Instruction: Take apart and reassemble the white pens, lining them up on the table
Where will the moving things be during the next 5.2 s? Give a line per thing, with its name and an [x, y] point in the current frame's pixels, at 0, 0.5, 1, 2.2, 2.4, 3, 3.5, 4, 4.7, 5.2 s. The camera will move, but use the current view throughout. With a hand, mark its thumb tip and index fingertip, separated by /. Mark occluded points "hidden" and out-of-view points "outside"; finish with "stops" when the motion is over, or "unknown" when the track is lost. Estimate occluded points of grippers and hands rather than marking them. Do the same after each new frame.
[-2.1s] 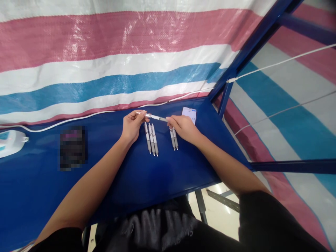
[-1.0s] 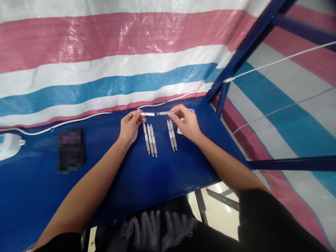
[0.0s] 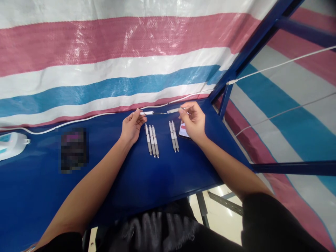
white pen with grey grip: [152, 113] [152, 113] [154, 114] [157, 120] [157, 120] [155, 120] [155, 122] [162, 130] [171, 127] [171, 128]
left hand: [139, 107]/[142, 112] [140, 107]/[142, 112] [140, 107]/[142, 112] [148, 112]/[146, 114] [149, 113]/[147, 114] [150, 113]/[149, 113] [150, 111]/[149, 113] [164, 118]/[157, 115] [149, 113]/[149, 117] [152, 121]/[152, 124]
right hand: [180, 109]/[182, 109] [179, 110]/[181, 111] [175, 113]/[177, 113] [163, 126]/[165, 124] [165, 123]/[166, 126] [164, 122]/[167, 128] [163, 125]/[164, 131] [164, 126]/[163, 113] [165, 127]/[165, 112] [166, 127]/[166, 111]

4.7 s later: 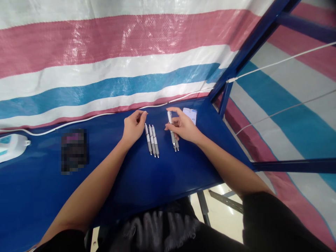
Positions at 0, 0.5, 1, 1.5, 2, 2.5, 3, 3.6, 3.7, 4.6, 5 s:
white pen with grey grip: [171, 126] [171, 127] [170, 127] [170, 127] [169, 127] [169, 131] [169, 131] [169, 133] stops
left hand: [148, 113]/[149, 117] [152, 120]/[151, 123] [158, 126]/[156, 125] [156, 123]/[156, 121] [155, 123]/[155, 123] [155, 123]/[155, 121] [155, 123]/[155, 120] [154, 123]/[154, 121] [154, 123]/[154, 121] [154, 123]/[154, 123] [154, 123]/[152, 126]
right hand: [165, 126]/[165, 111] [166, 126]/[165, 110] [165, 124]/[166, 110] [164, 126]/[165, 111] [163, 127]/[165, 109] [162, 130]/[163, 111] [162, 133]/[162, 115] [163, 133]/[162, 118] [163, 132]/[164, 116] [162, 128]/[165, 117] [163, 127]/[163, 116]

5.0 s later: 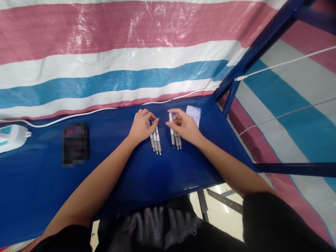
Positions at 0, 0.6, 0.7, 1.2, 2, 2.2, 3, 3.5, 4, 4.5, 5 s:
white pen with grey grip: [158, 138] [158, 138] [158, 138] [159, 138] [159, 121] [164, 115] [164, 116] [163, 115] [161, 114] [161, 113] [167, 108]
left hand: [157, 119]/[154, 122] [160, 122]/[153, 125] [160, 123]/[153, 125] [161, 123]/[155, 126] [151, 102]/[145, 114] [155, 107]/[157, 110] [158, 107]/[161, 105] [158, 105]/[156, 111] [151, 105]/[150, 110] [150, 106]/[148, 110] [156, 111]/[154, 111]
right hand: [166, 124]/[167, 112] [167, 126]/[164, 118] [167, 126]/[164, 120] [166, 127]/[164, 125] [160, 128]/[174, 136] [169, 115]/[179, 128] [167, 118]/[179, 131] [167, 119]/[176, 127] [167, 120]/[172, 120] [170, 115]/[174, 117] [186, 100]/[186, 99]

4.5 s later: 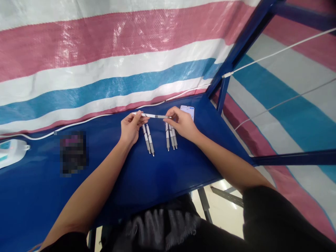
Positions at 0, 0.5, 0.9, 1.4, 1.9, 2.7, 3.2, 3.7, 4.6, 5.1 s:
white pen with grey grip: [153, 116] [158, 112] [155, 110] [158, 114] [158, 116] [156, 118] [153, 119] [162, 128] [167, 125] [165, 131]
left hand: [142, 111]/[142, 115] [149, 115]/[148, 114] [146, 113]/[146, 114] [149, 115]/[148, 115] [149, 116]/[145, 114] [149, 115]/[144, 114] [147, 114]/[142, 113] [164, 123]/[154, 115] [150, 120]/[150, 122] [151, 120]/[150, 120]
right hand: [162, 118]/[168, 119] [176, 102]/[177, 100] [180, 98]/[181, 97] [170, 108]/[173, 106] [165, 114]/[169, 117] [164, 117]/[167, 122] [161, 120]/[167, 130] [159, 133]/[156, 110] [161, 124]/[162, 108] [158, 130]/[158, 114]

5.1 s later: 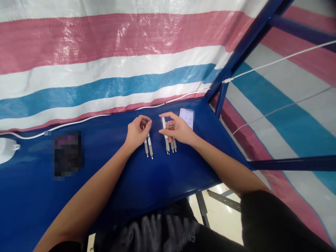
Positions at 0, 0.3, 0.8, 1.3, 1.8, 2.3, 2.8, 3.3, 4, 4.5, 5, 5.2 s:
white pen with grey grip: [165, 133] [166, 129] [167, 126] [170, 124] [172, 122] [166, 129] [163, 129] [163, 131] [167, 136] stops
white pen with grey grip: [150, 143] [150, 143] [150, 143] [150, 143] [150, 143] [150, 143] [150, 143] [150, 143] [150, 143] [150, 143] [146, 142] [142, 140]
left hand: [150, 122]/[150, 121] [151, 123]/[151, 121] [151, 122]/[149, 118] [156, 129]/[159, 124] [163, 139]/[167, 140] [153, 127]/[156, 125] [153, 126]/[154, 123] [153, 126]/[154, 124] [153, 126]/[152, 123] [152, 127]/[150, 124] [148, 128]/[151, 121] [150, 124]/[149, 121]
right hand: [158, 131]/[158, 115] [159, 130]/[159, 113] [160, 125]/[163, 107] [163, 121]/[167, 106] [165, 120]/[168, 105] [159, 128]/[160, 112] [157, 130]/[159, 111] [158, 129]/[159, 115] [159, 130]/[158, 120] [158, 136]/[157, 124] unknown

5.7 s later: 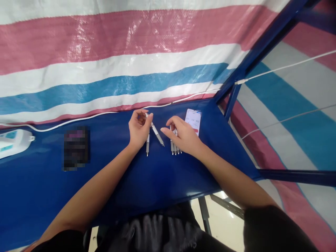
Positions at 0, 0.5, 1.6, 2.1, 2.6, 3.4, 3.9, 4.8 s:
white pen with grey grip: [155, 130] [163, 124] [163, 120] [164, 120] [164, 118] [161, 114] [163, 116] [159, 122]
left hand: [153, 113]/[147, 113] [161, 123]/[159, 120] [155, 117]/[149, 128] [154, 116]/[149, 127] [153, 115]/[149, 126] [150, 112]/[149, 124] [150, 114]/[148, 125] [149, 113]/[149, 119]
right hand: [158, 126]/[164, 126] [164, 120]/[171, 133] [170, 118]/[177, 125] [174, 112]/[179, 124] [173, 115]/[176, 120] [186, 101]/[189, 100] [174, 113]/[176, 111] [165, 122]/[169, 126]

